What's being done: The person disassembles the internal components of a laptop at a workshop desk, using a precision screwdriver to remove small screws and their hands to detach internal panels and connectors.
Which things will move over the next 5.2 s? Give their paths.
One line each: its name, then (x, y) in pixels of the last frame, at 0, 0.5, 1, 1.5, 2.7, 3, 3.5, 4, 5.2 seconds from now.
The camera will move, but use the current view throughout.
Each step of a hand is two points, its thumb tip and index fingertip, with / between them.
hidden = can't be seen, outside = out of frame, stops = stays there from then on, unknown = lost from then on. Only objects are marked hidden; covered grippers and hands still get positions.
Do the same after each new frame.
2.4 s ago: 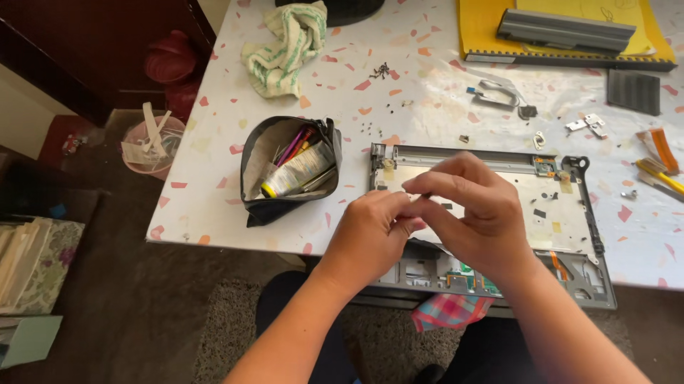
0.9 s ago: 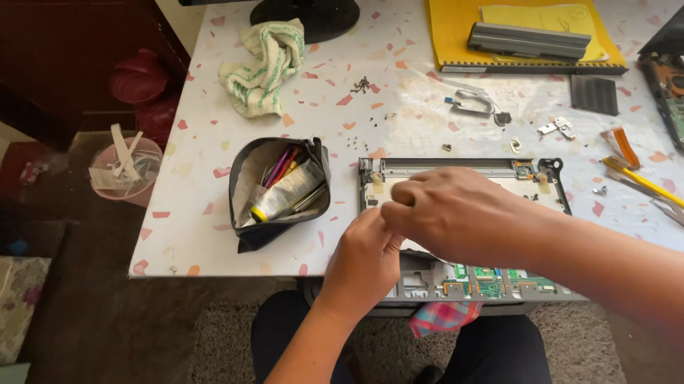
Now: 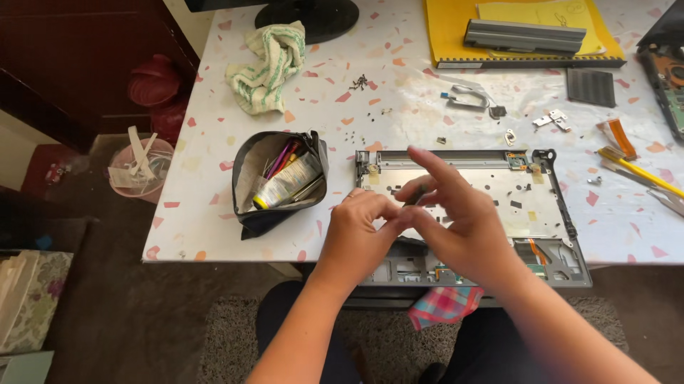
black precision screwdriver: (414, 198) (406, 204) (453, 174) (465, 164) (364, 183) (367, 180) (359, 189) (366, 186) (365, 185)
left hand: (414, 215)/(403, 224) (392, 226)/(392, 226) (393, 218)/(389, 227) (358, 140)/(351, 140) (346, 211)/(353, 196) (358, 205)/(358, 199) (358, 204)/(361, 201) (366, 202)/(365, 207) (366, 203)/(371, 188)
right hand: (406, 210)/(413, 152) (401, 216)/(392, 205) (426, 194)/(431, 168) (444, 181)/(447, 162) (366, 198)/(362, 157) (367, 194)/(363, 153) (361, 181)/(356, 176) (367, 182)/(367, 184) (368, 182)/(352, 169)

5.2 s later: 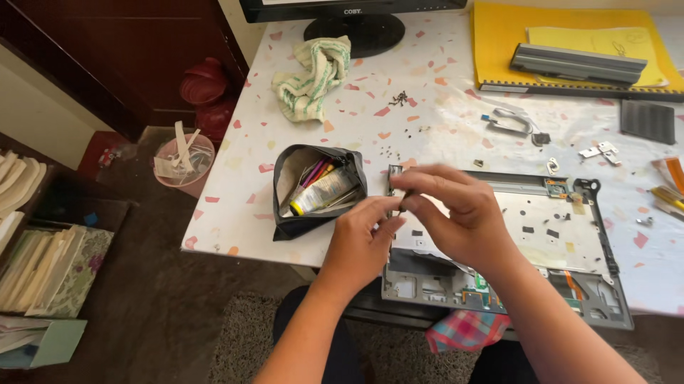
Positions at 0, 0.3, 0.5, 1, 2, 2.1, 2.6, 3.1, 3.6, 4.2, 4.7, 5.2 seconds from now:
black precision screwdriver: (405, 199) (407, 197) (406, 203) (406, 201) (450, 167) (432, 165) (423, 158) (410, 165) (399, 179) (394, 176) (405, 177) (402, 177)
left hand: (402, 217)/(408, 202) (405, 211)/(394, 221) (396, 219)/(384, 225) (392, 224)/(388, 225) (369, 150)/(377, 155) (371, 150)/(378, 154) (371, 143)/(371, 155) (368, 136)/(371, 141) (392, 199)/(400, 187) (401, 188)/(401, 192) (411, 192)/(400, 190) (398, 190)/(388, 202)
right hand: (408, 197)/(394, 183) (395, 211)/(395, 187) (390, 214)/(391, 199) (398, 215)/(396, 193) (429, 192)/(483, 113) (415, 189)/(449, 117) (408, 181)/(435, 117) (403, 184)/(417, 125) (388, 185)/(385, 160) (392, 174)/(388, 172) (408, 159)/(397, 149) (396, 188)/(395, 170)

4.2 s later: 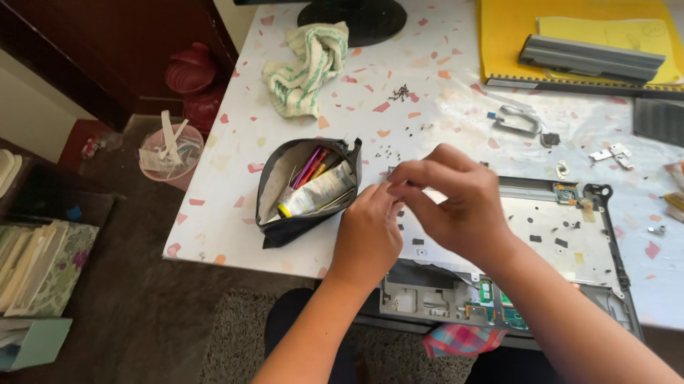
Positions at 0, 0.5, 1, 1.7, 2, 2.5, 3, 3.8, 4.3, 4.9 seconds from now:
black precision screwdriver: (398, 187) (411, 188) (405, 184) (454, 160) (613, 167) outside (677, 203) (672, 205) outside outside
left hand: (403, 195)/(404, 200) (414, 201)/(403, 198) (399, 197)/(389, 210) (395, 208)/(393, 208) (376, 152)/(385, 160) (375, 135)/(368, 147) (395, 206)/(425, 179) (414, 238)/(434, 209) (485, 244)/(508, 221) (532, 217)/(554, 215)
right hand: (395, 183)/(391, 182) (414, 168)/(402, 157) (398, 196)/(397, 176) (433, 177)/(438, 150) (565, 184)/(576, 161) (652, 206)/(660, 187) (647, 208)/(653, 195) (644, 213)/(647, 197) (678, 227)/(683, 213) outside

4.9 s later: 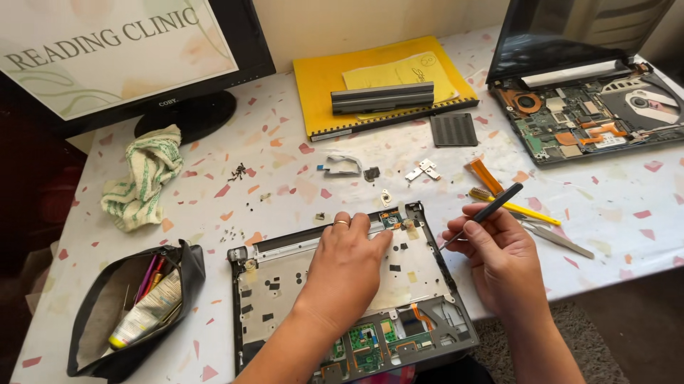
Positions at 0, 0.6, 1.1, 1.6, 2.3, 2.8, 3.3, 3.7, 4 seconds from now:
black precision screwdriver: (483, 214) (484, 212) (512, 242) (501, 286) (504, 288) (504, 286) (506, 287) (502, 287) (504, 296)
left hand: (359, 255)/(379, 246) (386, 219)/(401, 221) (281, 332)/(285, 313) outside/(244, 352) (242, 382)/(232, 359) (249, 378)/(242, 351) (300, 364)/(298, 341) (249, 353)/(245, 328) (234, 377)/(233, 346)
right hand: (469, 225)/(466, 211) (471, 220)/(468, 205) (488, 248)/(500, 238) (476, 298)/(459, 298) (484, 302)/(460, 295) (493, 300)/(466, 294) (494, 300)/(464, 295) (491, 304)/(462, 295) (486, 315)/(460, 296)

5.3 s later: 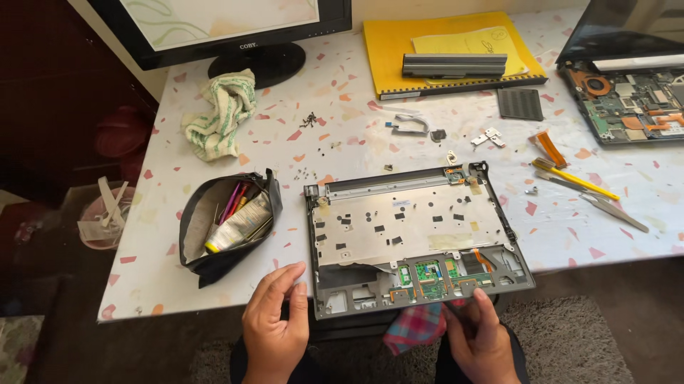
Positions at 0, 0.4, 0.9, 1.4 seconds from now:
black precision screwdriver: hidden (434, 357) (421, 346) (420, 342)
left hand: (299, 286)/(303, 269) (308, 286)/(312, 268) (313, 281)/(322, 270) (313, 276)/(322, 269)
right hand: (450, 320)/(483, 294) (420, 352)/(418, 342) (408, 347)/(400, 342) (407, 344)/(401, 338)

